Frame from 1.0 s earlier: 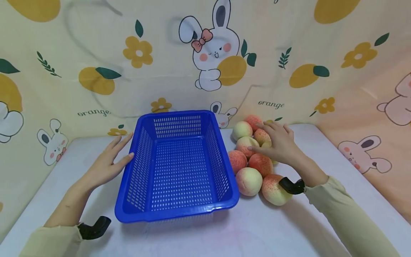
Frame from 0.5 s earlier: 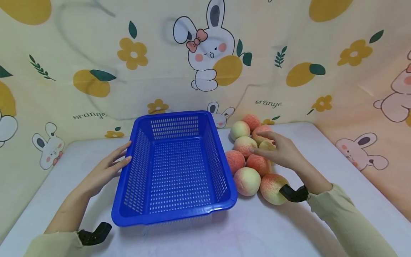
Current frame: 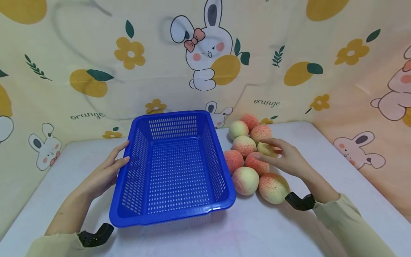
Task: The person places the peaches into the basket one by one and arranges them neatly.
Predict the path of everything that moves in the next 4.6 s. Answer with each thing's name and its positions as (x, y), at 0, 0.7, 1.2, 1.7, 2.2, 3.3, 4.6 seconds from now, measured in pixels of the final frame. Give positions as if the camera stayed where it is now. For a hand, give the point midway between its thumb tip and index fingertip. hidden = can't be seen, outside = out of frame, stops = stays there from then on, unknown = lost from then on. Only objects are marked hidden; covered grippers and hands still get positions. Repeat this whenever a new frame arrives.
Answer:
pink and yellow peach: (274, 188) (274, 188) (273, 188) (279, 177) (273, 152) (239, 132) (203, 116)
right hand: (263, 148) (272, 171) (273, 180) (279, 170) (276, 147) (243, 124) (206, 109)

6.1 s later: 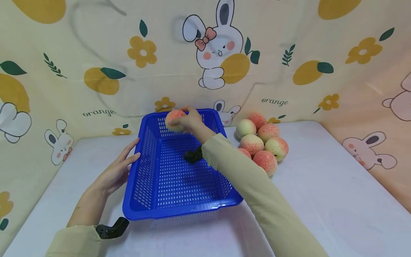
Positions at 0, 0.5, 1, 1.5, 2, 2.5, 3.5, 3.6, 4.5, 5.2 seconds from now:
pink and yellow peach: (176, 121) (171, 133) (167, 140) stops
pale yellow peach with pink blush: (255, 178) (255, 178) (255, 178) (255, 178) (255, 178) (255, 178) (255, 178) (255, 178) (259, 181) (268, 188)
right hand: (179, 117) (174, 129) (170, 136) (176, 131) (193, 122) (208, 129) (254, 150) (255, 153) (258, 176) (268, 186)

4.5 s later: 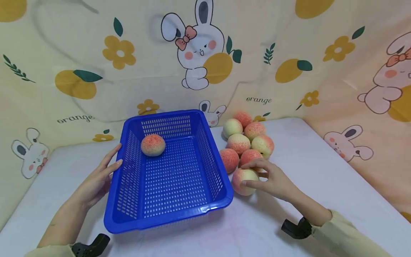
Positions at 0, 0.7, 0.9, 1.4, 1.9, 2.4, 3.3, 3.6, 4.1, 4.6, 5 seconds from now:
pale yellow peach with pink blush: (245, 181) (255, 187) (255, 184) (248, 161) (231, 141) (210, 131) (178, 131) (175, 129) (172, 133) (172, 136) (171, 140)
right hand: (245, 175) (256, 185) (258, 180) (250, 155) (237, 133) (217, 123) (183, 125) (177, 123) (174, 128) (174, 131) (174, 132)

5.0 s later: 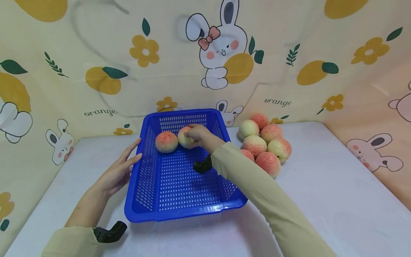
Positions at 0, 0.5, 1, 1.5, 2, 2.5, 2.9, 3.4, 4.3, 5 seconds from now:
right hand: (191, 130) (193, 132) (190, 130) (200, 120) (218, 110) (235, 115) (243, 125) (246, 137) (244, 155) (244, 161)

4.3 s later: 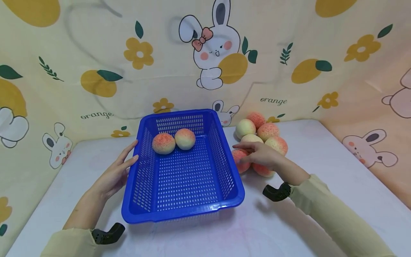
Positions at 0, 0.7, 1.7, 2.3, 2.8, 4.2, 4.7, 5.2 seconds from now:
reddish pink peach: (241, 161) (241, 161) (245, 143) (239, 128) (221, 120) (179, 137) (165, 147) (162, 156)
right hand: (240, 154) (241, 160) (249, 139) (242, 122) (225, 113) (181, 133) (168, 143) (164, 152)

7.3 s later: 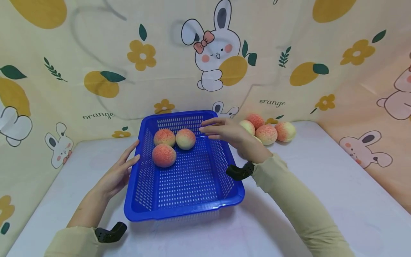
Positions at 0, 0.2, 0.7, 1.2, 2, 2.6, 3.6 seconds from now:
right hand: (206, 128) (214, 126) (231, 127) (244, 130) (261, 138) (267, 150) (270, 150)

